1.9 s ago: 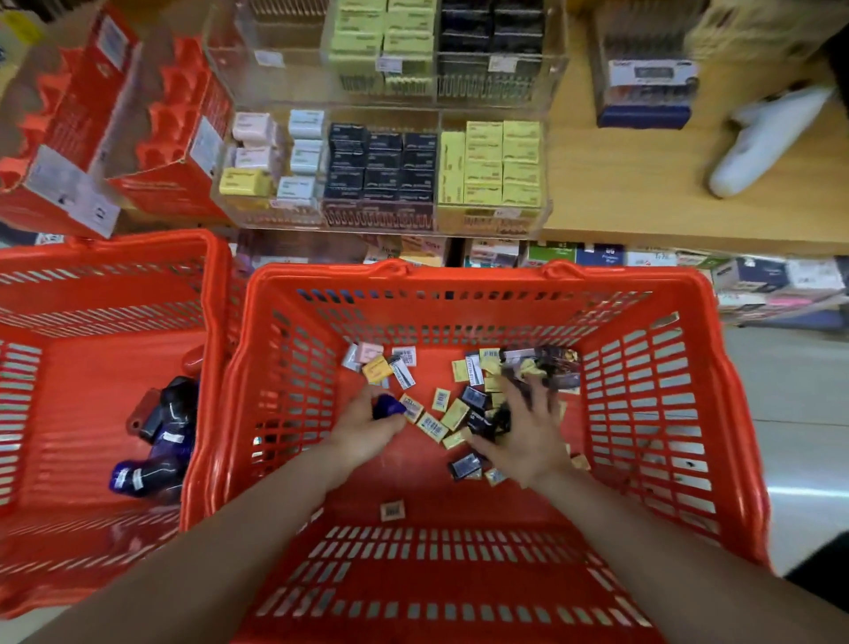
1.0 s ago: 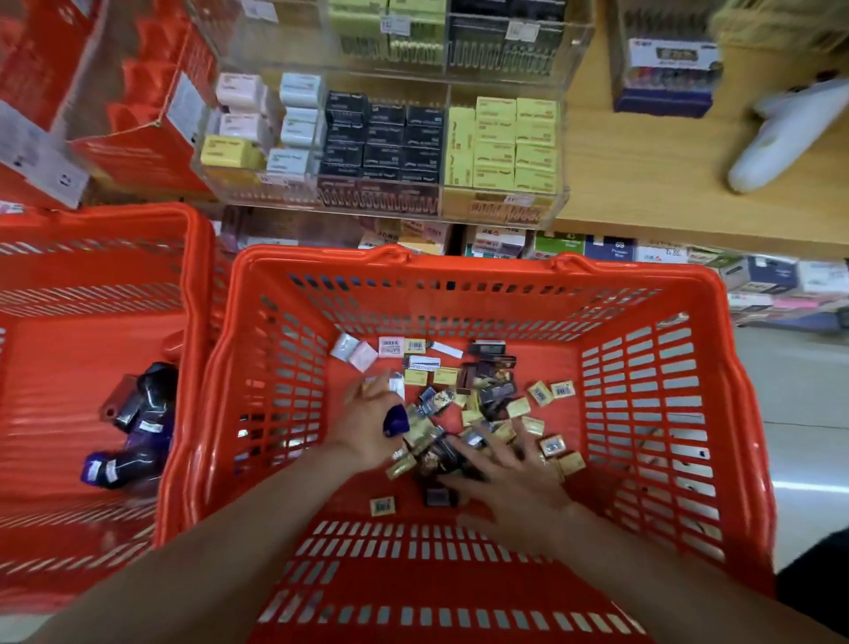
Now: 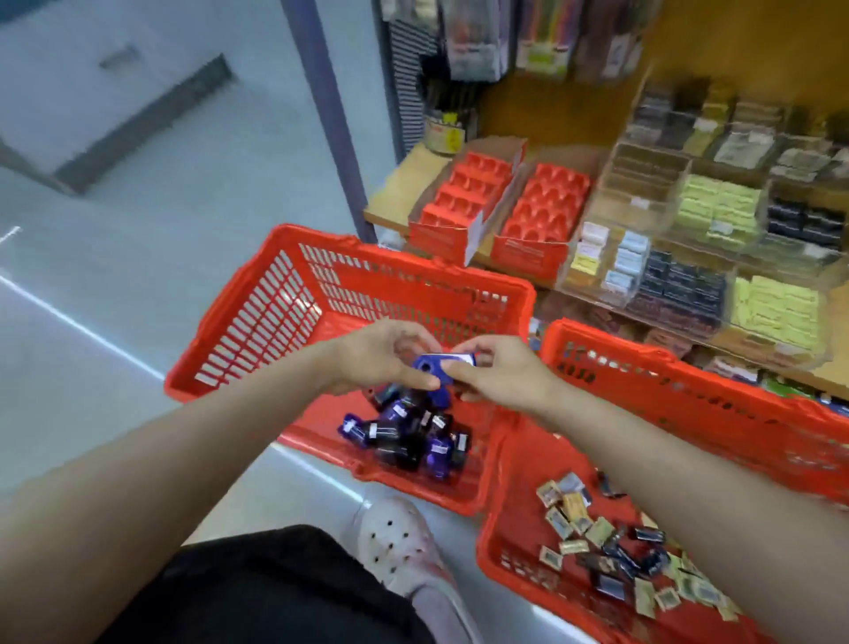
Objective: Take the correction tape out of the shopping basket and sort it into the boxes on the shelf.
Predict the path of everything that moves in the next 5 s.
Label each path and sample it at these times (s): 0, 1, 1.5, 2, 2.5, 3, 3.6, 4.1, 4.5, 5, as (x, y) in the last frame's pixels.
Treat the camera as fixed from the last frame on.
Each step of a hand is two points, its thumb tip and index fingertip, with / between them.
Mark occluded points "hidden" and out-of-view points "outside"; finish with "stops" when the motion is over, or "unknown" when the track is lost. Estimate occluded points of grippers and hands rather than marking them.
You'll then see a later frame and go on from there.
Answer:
flat blue correction tape: (442, 368) (444, 393) (444, 393) (451, 394) (443, 403) stops
flat black correction tape: hidden (410, 388) (434, 394) (386, 360) (386, 390) (392, 395) (377, 380) (374, 375) (375, 397) (411, 387)
rounded purple correction tape: (508, 414) (359, 392) hidden hidden hidden hidden hidden hidden hidden hidden
left hand: (431, 392)/(436, 363) (370, 400)/(363, 380) (441, 405)/(426, 379) (399, 375)/(393, 360) (381, 405)/(391, 392) (400, 417)/(396, 396) (388, 392)/(385, 380) (388, 387)/(389, 369) (370, 402)/(374, 392) (417, 401)/(424, 366)
right hand: (445, 366)/(448, 361) (442, 426)/(446, 397) (473, 415)/(483, 404) (443, 404)/(453, 390) (440, 419)/(442, 393) (486, 439)/(469, 434) (457, 442)/(429, 424) (440, 431)/(441, 413) (419, 398)/(427, 389) (414, 384)/(413, 376)

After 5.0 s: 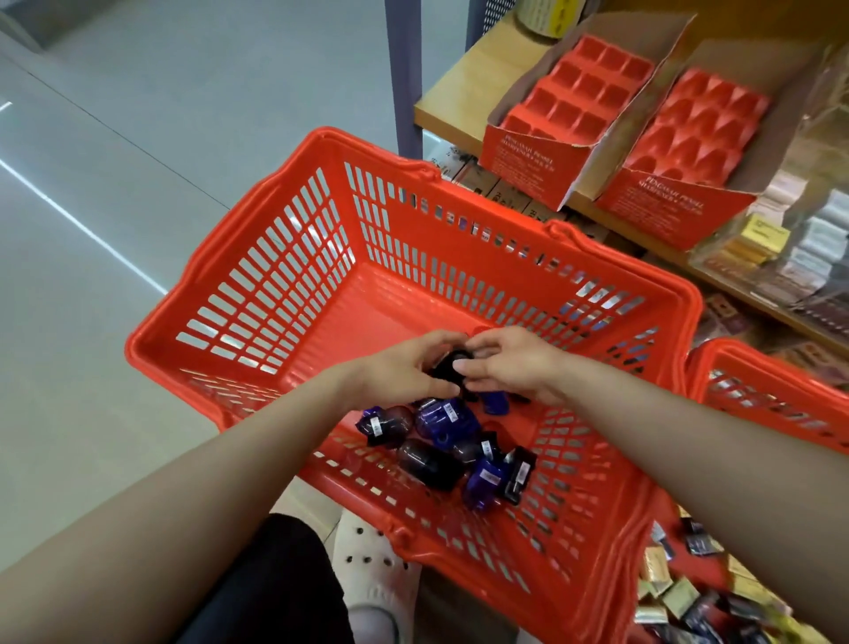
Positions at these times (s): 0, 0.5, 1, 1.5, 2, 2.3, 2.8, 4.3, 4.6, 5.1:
flat blue correction tape: (495, 401) (495, 401) (488, 373) (446, 358) (395, 339) (383, 316) (410, 307) (667, 20) (617, 40) (564, 49)
flat black correction tape: (448, 369) (379, 336) (395, 342) (396, 345) (380, 318) (369, 301) (390, 293) (524, 51) (521, 78) (530, 86)
flat red correction tape: (450, 353) (450, 353) (450, 353) (450, 353) (450, 353) (450, 353) (456, 352) outside outside outside
left hand: (454, 389)/(468, 342) (388, 348)/(383, 323) (408, 350)/(403, 324) (411, 348)/(416, 325) (418, 316)/(408, 309) (405, 286)/(394, 293) (420, 310)/(411, 275) (513, 42)/(514, 13) (523, 83)/(513, 49) (537, 115)/(525, 73)
right hand: (452, 366)/(452, 353) (451, 430)/(448, 386) (494, 378)/(503, 356) (488, 415)/(496, 378) (429, 361)/(426, 319) (460, 354)/(426, 328) (480, 374)/(452, 316) (651, 27)/(657, 38) (604, 34)/(614, 41) (550, 31)/(571, 27)

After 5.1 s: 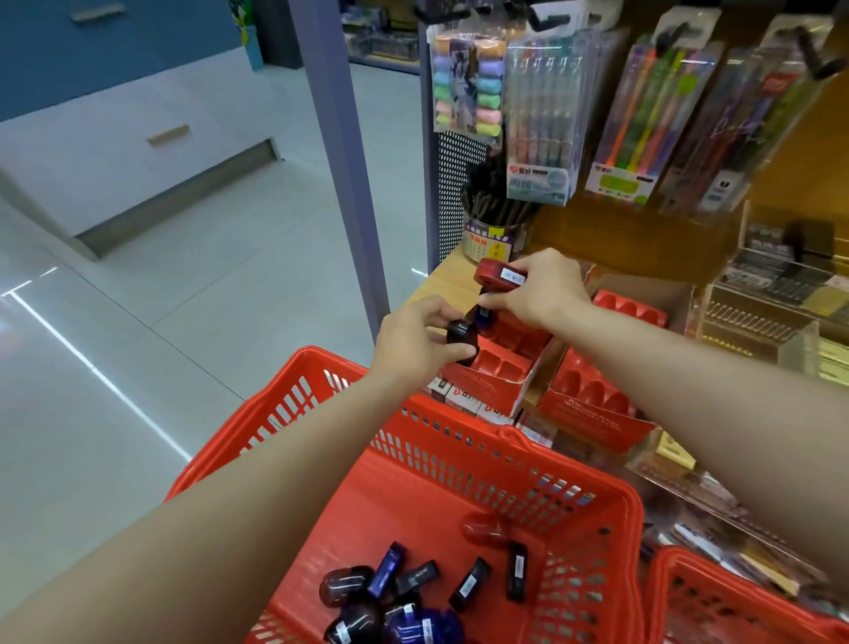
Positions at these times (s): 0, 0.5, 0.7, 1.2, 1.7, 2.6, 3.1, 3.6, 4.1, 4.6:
flat red correction tape: (500, 276) (493, 282) (498, 285) (498, 288) (545, 261) (514, 273) (512, 281) (506, 288) stops
rounded purple correction tape: (419, 629) (419, 629) (419, 629) (419, 629) (419, 629) (419, 629) (419, 629) (419, 629) (419, 629) (408, 578)
rounded smoky black correction tape: (346, 586) (346, 586) (346, 586) (346, 586) (346, 586) (346, 586) (346, 586) (346, 586) (362, 598) (363, 568)
left hand: (474, 349)/(462, 319) (469, 326)/(467, 317) (467, 326)/(466, 320) (471, 329)/(469, 323) (485, 308)/(503, 282) (485, 311)/(498, 289) (484, 310)/(500, 289) (415, 387)/(417, 397) (366, 621)/(372, 574) (363, 586)/(362, 548)
right hand: (477, 292)/(494, 283) (472, 298)/(487, 278) (478, 299)/(494, 281) (474, 307)/(495, 301) (536, 241)/(534, 202) (501, 285)/(517, 264) (508, 293)/(512, 271) (507, 367)/(492, 361) (447, 642)/(439, 608) (405, 596)/(413, 560)

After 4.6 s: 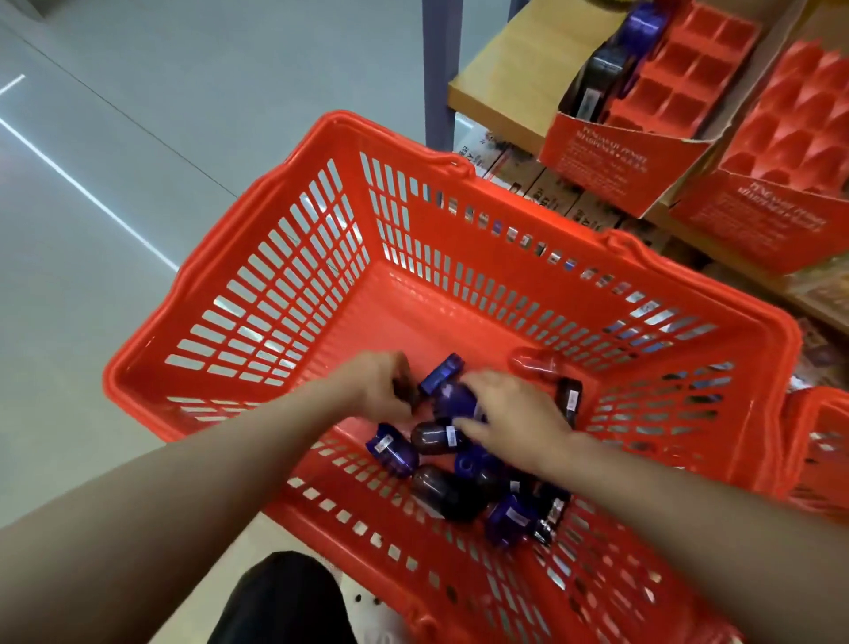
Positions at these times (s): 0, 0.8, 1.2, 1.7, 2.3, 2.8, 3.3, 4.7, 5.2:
flat blue correction tape: (440, 374) (441, 369) (437, 340) (437, 356) (414, 342) (397, 332) (628, 290) (606, 8) (635, 37)
flat black correction tape: (459, 400) (454, 396) (481, 340) (475, 335) (397, 357) (386, 365) (475, 313) (524, 60) (548, 82)
flat blue correction tape: (472, 462) (472, 462) (472, 462) (472, 462) (472, 462) (478, 430) (729, 296) outside (667, 52)
rounded purple correction tape: (455, 401) (495, 353) stops
rounded smoky black correction tape: (403, 389) (374, 370) stops
left hand: (404, 405)/(402, 372) (432, 367)/(431, 356) (433, 339)/(440, 312) (454, 333)/(455, 314) (430, 343)/(422, 311) (420, 350)/(421, 337) (608, 286)/(613, 237) (626, 15)/outside (660, 24)/outside
right hand: (452, 417)/(460, 386) (463, 399)/(453, 379) (484, 355)/(483, 342) (488, 355)/(472, 333) (502, 446)/(469, 435) (490, 434)/(484, 412) (743, 291)/(675, 217) outside (659, 50)/(698, 25)

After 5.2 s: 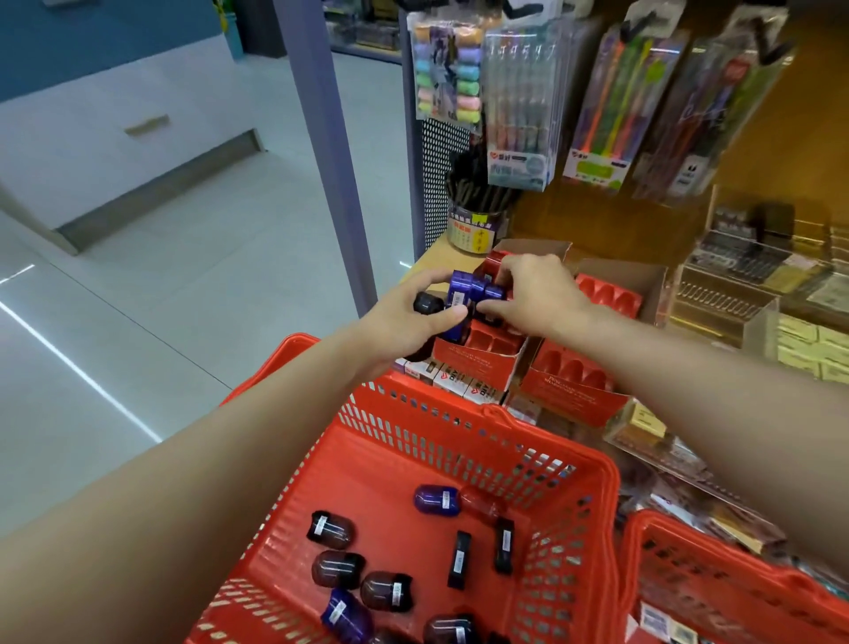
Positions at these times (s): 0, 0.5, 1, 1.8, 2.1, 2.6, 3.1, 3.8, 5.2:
flat blue correction tape: (459, 305) (497, 297) stops
flat black correction tape: (424, 319) (445, 286) (450, 285) (505, 289) (482, 319) (481, 327) stops
flat blue correction tape: (492, 297) (533, 279) (515, 306) hidden hidden hidden (517, 304) stops
flat black correction tape: (459, 559) (459, 559) (459, 559) (459, 559) (459, 559) (459, 559) (459, 559) (464, 547) (459, 417)
flat black correction tape: (504, 546) (504, 546) (504, 546) (504, 546) (504, 546) (504, 546) (504, 546) hidden (488, 405)
left hand: (465, 306)/(462, 272) (481, 263)/(479, 268) (484, 258)/(488, 270) (449, 323)/(466, 299) (444, 323)/(463, 301) (449, 318)/(462, 301) (406, 463)/(421, 448) (460, 564)/(447, 535) (452, 421)/(456, 373)
right hand: (482, 302)/(502, 287) (520, 275)/(527, 243) (497, 308)/(511, 288) (495, 298)/(509, 261) (477, 331)/(484, 294) (471, 328)/(480, 311) (481, 475)/(465, 476) (500, 524)/(504, 521) (446, 418)/(457, 389)

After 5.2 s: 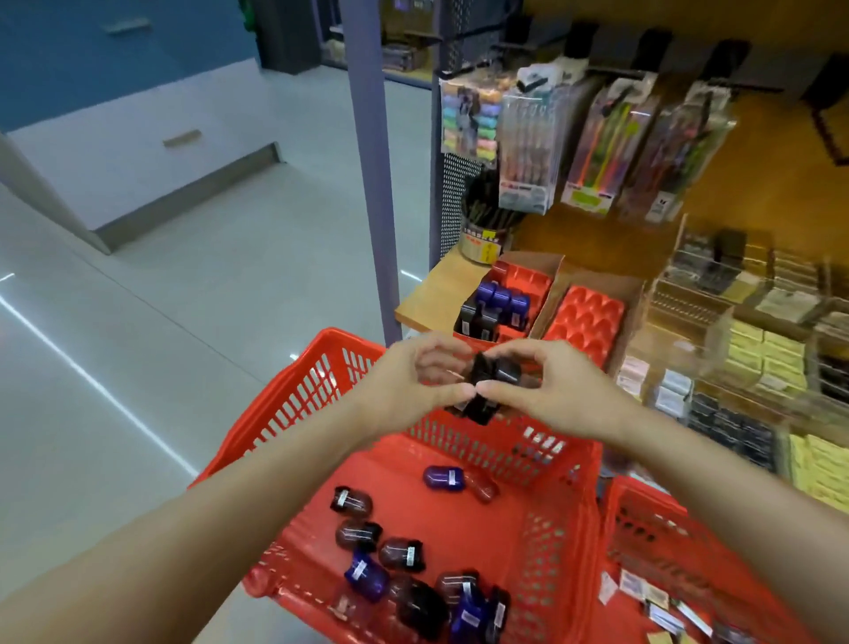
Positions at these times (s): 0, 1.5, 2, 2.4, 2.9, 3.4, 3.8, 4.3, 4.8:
flat black correction tape: (478, 388) (489, 298) (537, 258) (533, 251) (516, 255) (545, 246) (510, 246) (546, 254) (512, 245)
flat black correction tape: (501, 376) (514, 325) (509, 330) stops
left hand: (472, 391)/(475, 355) (489, 298)/(497, 269) (511, 281)/(503, 244) (519, 297)/(508, 262) (513, 300)/(506, 267) (506, 258)/(494, 258) (522, 254)/(510, 242) (520, 299)/(508, 264) (510, 304)/(498, 271)
right hand: (470, 384)/(476, 366) (495, 331)/(510, 315) (536, 248)/(538, 234) (535, 241)/(543, 231) (508, 255)/(512, 243) (559, 239)/(556, 237) (529, 241)/(525, 225) (536, 248)/(552, 230) (494, 251)/(507, 240)

